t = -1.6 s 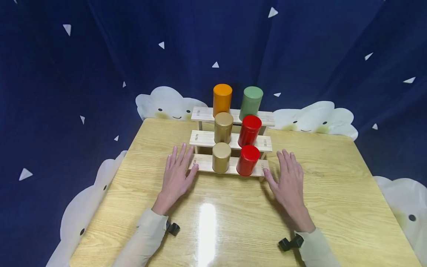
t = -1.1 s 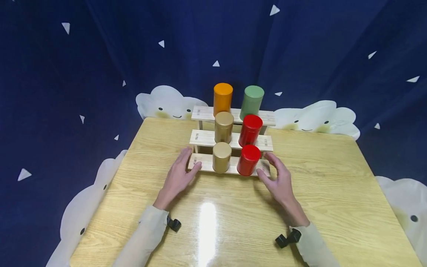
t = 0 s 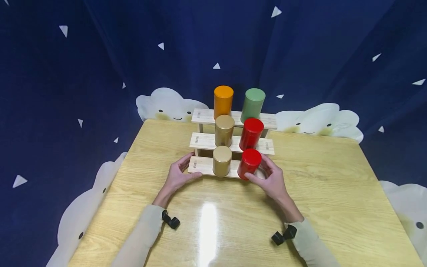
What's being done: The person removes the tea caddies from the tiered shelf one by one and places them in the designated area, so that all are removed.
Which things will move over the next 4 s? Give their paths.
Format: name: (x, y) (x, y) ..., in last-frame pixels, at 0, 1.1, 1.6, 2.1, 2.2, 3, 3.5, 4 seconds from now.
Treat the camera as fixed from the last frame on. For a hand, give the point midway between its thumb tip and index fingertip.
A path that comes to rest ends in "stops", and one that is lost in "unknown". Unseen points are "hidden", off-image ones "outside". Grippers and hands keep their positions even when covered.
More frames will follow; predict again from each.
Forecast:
red tea caddy: (250, 164) (250, 164) (250, 165) (252, 166) (252, 166) (262, 167) (272, 169) (284, 165)
right hand: (253, 163) (251, 165) (251, 164) (252, 166) (252, 166) (263, 166) (273, 167) (284, 163)

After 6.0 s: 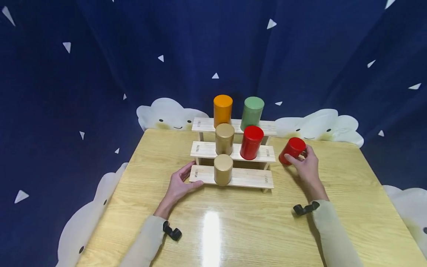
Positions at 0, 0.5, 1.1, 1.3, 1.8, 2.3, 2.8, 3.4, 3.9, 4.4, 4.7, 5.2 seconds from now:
right hand: (293, 149) (293, 146) (292, 146) (293, 147) (297, 150) (300, 158) (292, 163) (274, 168) (257, 170) (243, 174) (237, 174) (230, 172)

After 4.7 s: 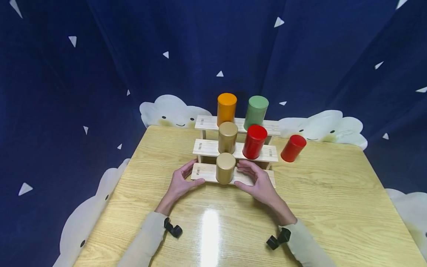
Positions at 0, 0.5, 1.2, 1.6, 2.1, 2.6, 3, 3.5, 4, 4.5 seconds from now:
gold tea caddy: (225, 168) (225, 168) (225, 168) (225, 168) (225, 168) (227, 168) (229, 168) (236, 170) (244, 171) (257, 170)
right hand: (239, 173) (232, 171) (228, 168) (227, 168) (226, 167) (227, 168) (230, 168) (237, 168) (245, 170) (257, 169)

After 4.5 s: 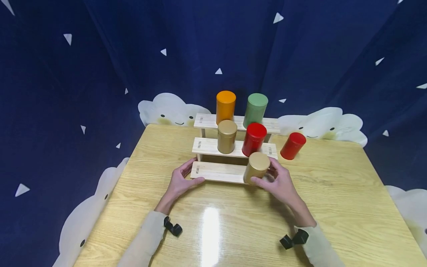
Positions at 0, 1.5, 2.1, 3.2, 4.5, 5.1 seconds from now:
gold tea caddy: (256, 168) (291, 162) (302, 159) (314, 157) (315, 151) (314, 149)
right hand: (257, 168) (292, 162) (302, 160) (313, 158) (316, 148) (314, 148)

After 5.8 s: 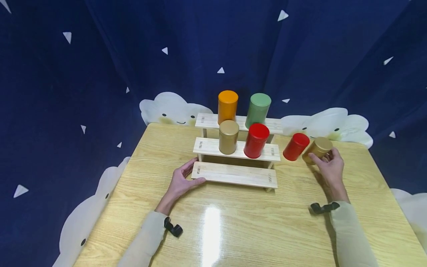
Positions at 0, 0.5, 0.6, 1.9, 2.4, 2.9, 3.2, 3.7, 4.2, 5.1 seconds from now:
right hand: (319, 148) (322, 150) (322, 151) (310, 160) (295, 156) (281, 151) (274, 149) (264, 145) (258, 143) (256, 142)

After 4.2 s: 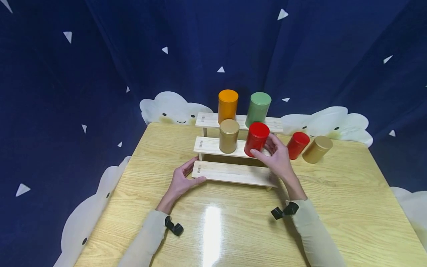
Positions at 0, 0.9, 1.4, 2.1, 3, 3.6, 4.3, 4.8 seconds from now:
red tea caddy: (257, 139) (257, 140) (257, 140) (256, 140) (265, 141) (275, 142) (287, 142) (297, 142)
right hand: (258, 142) (257, 141) (256, 141) (257, 141) (266, 141) (275, 143) (287, 141) (296, 141)

